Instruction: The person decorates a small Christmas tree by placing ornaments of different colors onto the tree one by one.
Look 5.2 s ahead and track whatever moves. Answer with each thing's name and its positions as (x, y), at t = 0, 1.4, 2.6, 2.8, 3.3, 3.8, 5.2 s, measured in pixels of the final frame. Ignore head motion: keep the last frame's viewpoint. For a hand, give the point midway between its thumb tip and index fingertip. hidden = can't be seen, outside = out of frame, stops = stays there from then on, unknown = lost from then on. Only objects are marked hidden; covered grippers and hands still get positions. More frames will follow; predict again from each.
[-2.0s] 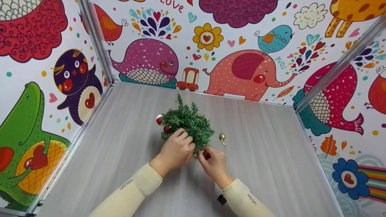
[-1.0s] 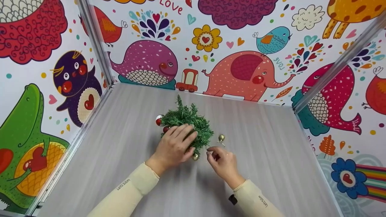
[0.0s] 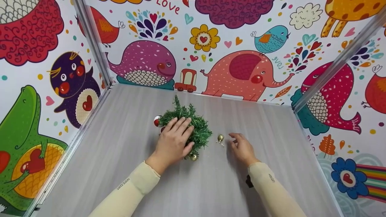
gold ball ornament: (221, 138) (220, 139) (220, 140) (220, 140) (219, 140) (219, 140) (214, 146)
left hand: (193, 137) (191, 137) (184, 138) (183, 139) (186, 141) (184, 142) (189, 142)
right hand: (230, 141) (220, 141) (221, 140) (220, 140) (220, 140) (220, 140) (214, 149)

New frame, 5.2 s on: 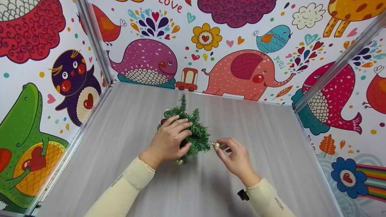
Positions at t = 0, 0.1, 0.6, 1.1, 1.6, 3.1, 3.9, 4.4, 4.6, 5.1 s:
gold ball ornament: (217, 145) (213, 147) (203, 151) (202, 153) (198, 154) (195, 157) stops
left hand: (191, 141) (192, 143) (196, 147) (193, 149) (192, 152) (187, 151) (186, 152) (186, 153) (186, 153) (165, 134)
right hand: (216, 148) (213, 150) (202, 154) (200, 156) (197, 156) (197, 153) (197, 156) (199, 155) (203, 154) (224, 148)

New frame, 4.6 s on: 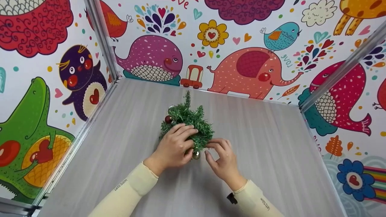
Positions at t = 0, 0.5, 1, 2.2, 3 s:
left hand: (190, 150) (170, 130) (144, 130) (147, 134) unknown
right hand: (207, 151) (228, 146) (237, 149) (239, 147) (241, 147)

